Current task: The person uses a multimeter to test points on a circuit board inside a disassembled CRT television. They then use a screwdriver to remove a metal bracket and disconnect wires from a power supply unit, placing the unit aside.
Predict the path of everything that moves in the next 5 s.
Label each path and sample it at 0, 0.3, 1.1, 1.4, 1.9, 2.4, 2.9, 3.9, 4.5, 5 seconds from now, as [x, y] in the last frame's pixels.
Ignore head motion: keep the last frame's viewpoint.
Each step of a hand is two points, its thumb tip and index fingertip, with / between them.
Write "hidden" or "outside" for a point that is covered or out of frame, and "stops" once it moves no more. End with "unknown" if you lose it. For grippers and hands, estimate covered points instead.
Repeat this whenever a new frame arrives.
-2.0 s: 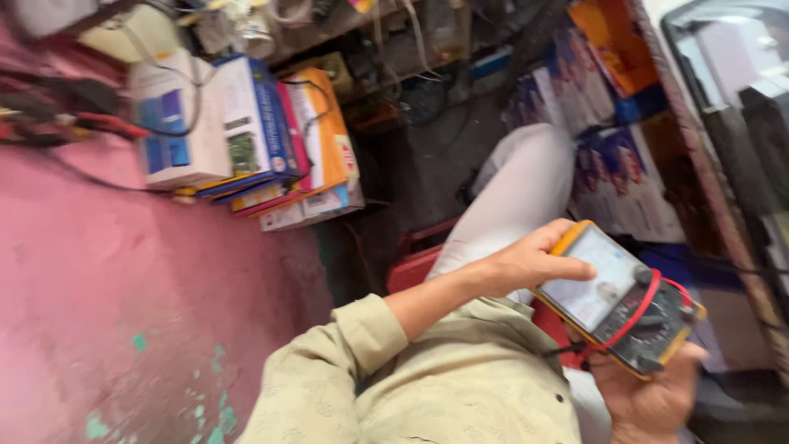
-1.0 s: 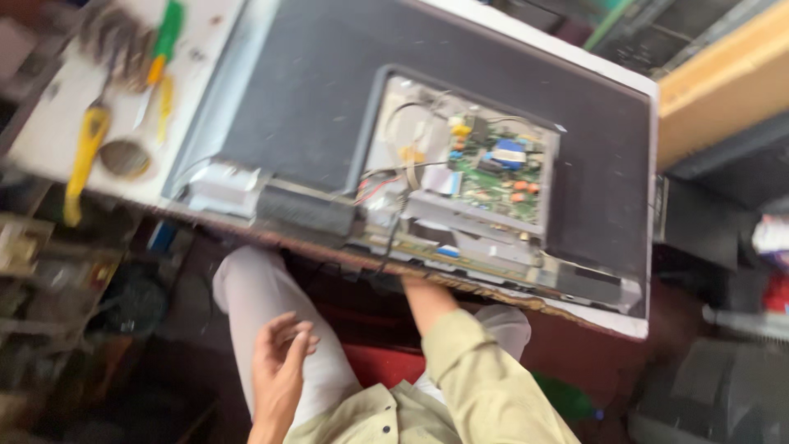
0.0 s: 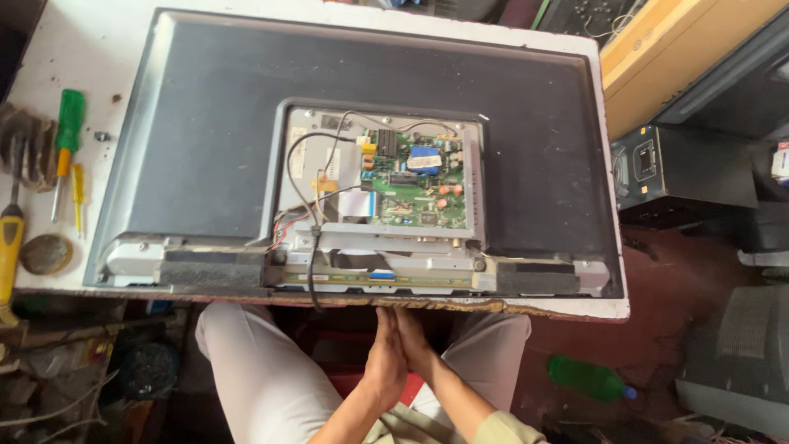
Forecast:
black power plug with cord: hidden hidden hidden hidden [17, 362] [15, 366] [24, 355] [15, 348] [61, 380] [182, 309]
left hand: [376, 312]/[396, 305] [378, 301]/[402, 299] [353, 306]/[397, 306] [287, 318]/[296, 356] [27, 354]/[33, 345] [2, 339]/[9, 337] [10, 337]/[16, 334] [19, 334]/[18, 331] [61, 369]/[47, 369] [191, 301]/[183, 301]
right hand: [390, 302]/[379, 302] [390, 313]/[382, 316] [379, 334]/[372, 310] [425, 306]/[425, 300] [401, 290]/[400, 296] [406, 324]/[408, 320] [398, 325]/[397, 320] [407, 315]/[406, 309] [401, 313]/[402, 307] [386, 317]/[386, 310]

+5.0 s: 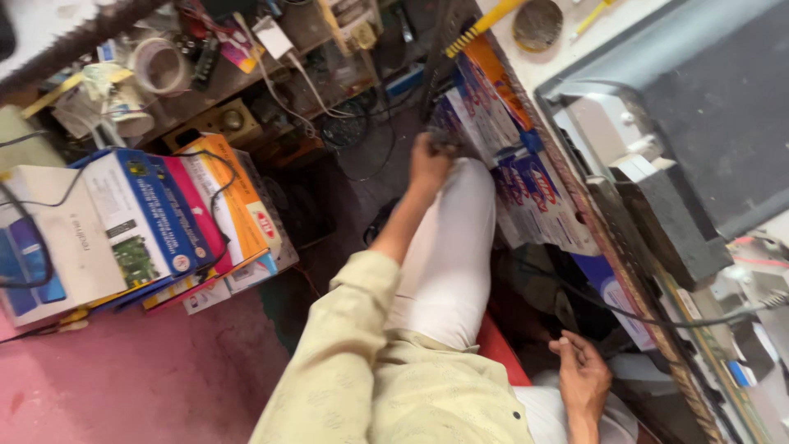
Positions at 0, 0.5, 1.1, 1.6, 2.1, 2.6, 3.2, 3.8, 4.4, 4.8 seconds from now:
white charger with cable: [272, 38] [272, 38] [342, 77] [368, 67] [368, 66] [355, 65] stops
left hand: [451, 146]/[448, 140] [312, 59]/[273, 64] [353, 78]/[348, 75] [372, 60]/[373, 62] [355, 43]/[353, 53] [337, 84]/[342, 85] [596, 413]/[613, 403] [558, 200]/[530, 248] [609, 165]/[564, 179] [630, 163]/[539, 167]
right hand: [563, 338]/[563, 329] [564, 318]/[564, 316] [561, 324]/[561, 321] [562, 331]/[562, 325] [554, 347]/[555, 339] [548, 354]/[550, 346] [635, 372]/[658, 376] outside outside outside

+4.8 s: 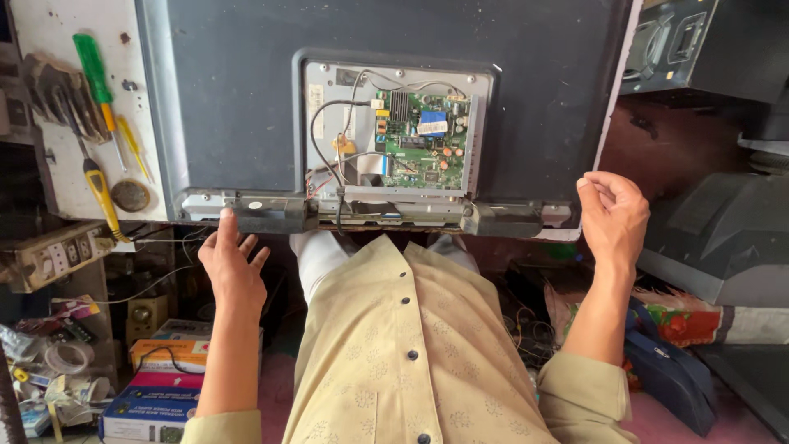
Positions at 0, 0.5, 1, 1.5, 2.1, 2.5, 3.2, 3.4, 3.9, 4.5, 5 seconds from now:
flat TV with exposed circuit board: [388, 80] [389, 80] [391, 82] [384, 81] [385, 104] stops
left hand: [226, 215]/[225, 227] [223, 204]/[238, 203] [202, 219]/[231, 216] [192, 213]/[223, 208] [234, 242]/[221, 241] [243, 248]/[262, 260] [271, 239]/[252, 232] [272, 241]/[255, 231] [446, 352]/[465, 333] [236, 263]/[321, 271] [100, 290]/[187, 317]
right hand: [583, 180]/[589, 175] [573, 194]/[592, 185] [567, 199]/[583, 191] [566, 199]/[581, 194] [553, 232]/[559, 224] [482, 244]/[492, 220] [485, 241]/[492, 219] [494, 241]/[496, 220] [381, 333]/[356, 291] [327, 312]/[270, 281] [433, 266]/[430, 261]

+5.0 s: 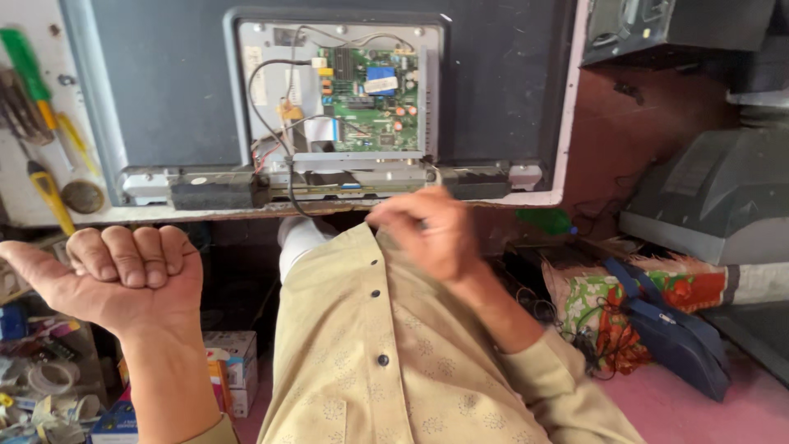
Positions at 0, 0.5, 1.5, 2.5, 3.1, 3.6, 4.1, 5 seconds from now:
black TV speaker with oval sticker: [213, 190] [213, 190] [213, 190] [213, 190] [213, 190] [212, 185] [220, 184] [198, 166]
left hand: [10, 263]/[112, 288] [92, 257]/[151, 249] [184, 243]/[183, 245] [240, 206]/[214, 152] [237, 203]/[225, 162] [233, 195]/[225, 165] [227, 189]/[221, 173] [227, 184]/[210, 149]
right hand: [385, 218]/[383, 213] [517, 178]/[515, 172] [475, 166]/[477, 161] [485, 192]/[487, 156] [469, 196]/[480, 149] [467, 198]/[475, 153] [466, 194]/[476, 157] [470, 191]/[474, 159]

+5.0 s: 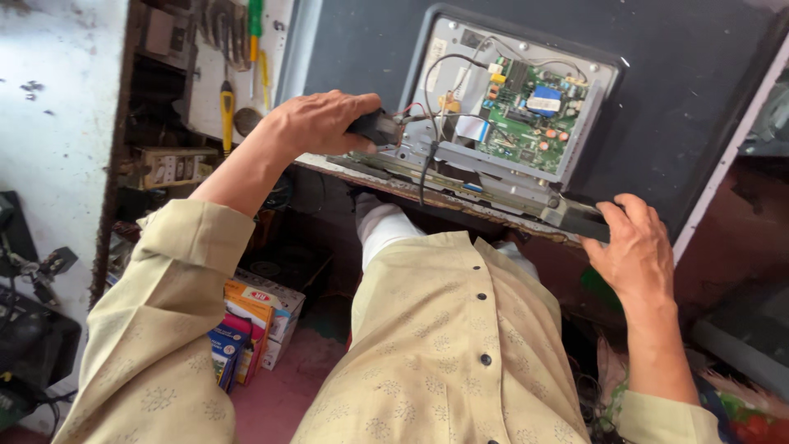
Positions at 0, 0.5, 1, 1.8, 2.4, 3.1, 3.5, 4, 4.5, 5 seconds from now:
black TV speaker with oval sticker: [364, 126] [359, 124] [368, 109] [368, 111] [369, 113] [365, 115] [355, 137] [346, 146] [364, 154] [366, 156]
left hand: [370, 151]/[366, 116] [333, 142]/[357, 116] [354, 121]/[368, 85] [342, 124]/[361, 83] [342, 124]/[361, 85] [338, 126]/[358, 89] [345, 158]/[359, 114] [334, 163]/[353, 127] [347, 165]/[370, 134] [348, 167]/[371, 135]

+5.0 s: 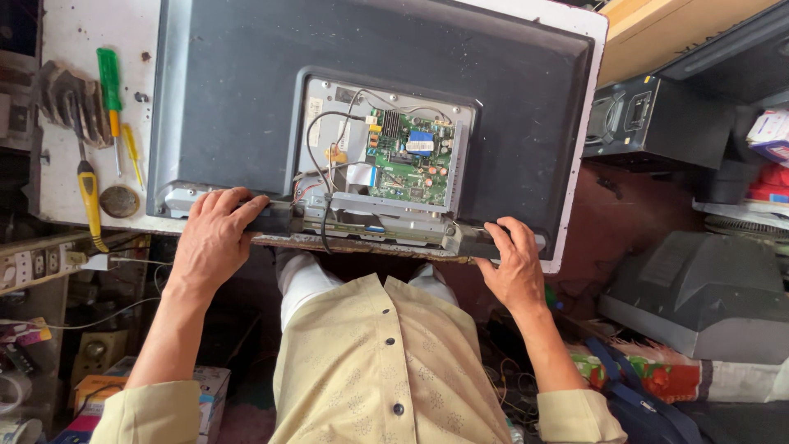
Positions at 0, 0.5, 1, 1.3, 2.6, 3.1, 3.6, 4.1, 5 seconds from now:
black TV speaker with oval sticker: [263, 216] [258, 214] [250, 201] [251, 210] [254, 208] [256, 188] [254, 189] [237, 187] [237, 187]
black TV speaker: [486, 242] [486, 242] [486, 242] [486, 242] [486, 242] [486, 242] [484, 242] [486, 243] [489, 220]
left hand: [245, 231]/[263, 195] [240, 227]/[258, 191] [227, 215]/[244, 177] [233, 225]/[250, 187] [240, 228]/[255, 188] [235, 205]/[248, 168] [239, 205]/[250, 164] [313, 223]/[330, 189] [331, 223]/[333, 208]
right hand: [477, 256]/[489, 225] [478, 256]/[489, 225] [477, 256]/[488, 224] [478, 255]/[488, 225] [479, 255]/[488, 224] [475, 259]/[488, 226] [483, 258]/[487, 224] [483, 253]/[488, 228] [517, 231]/[501, 188]

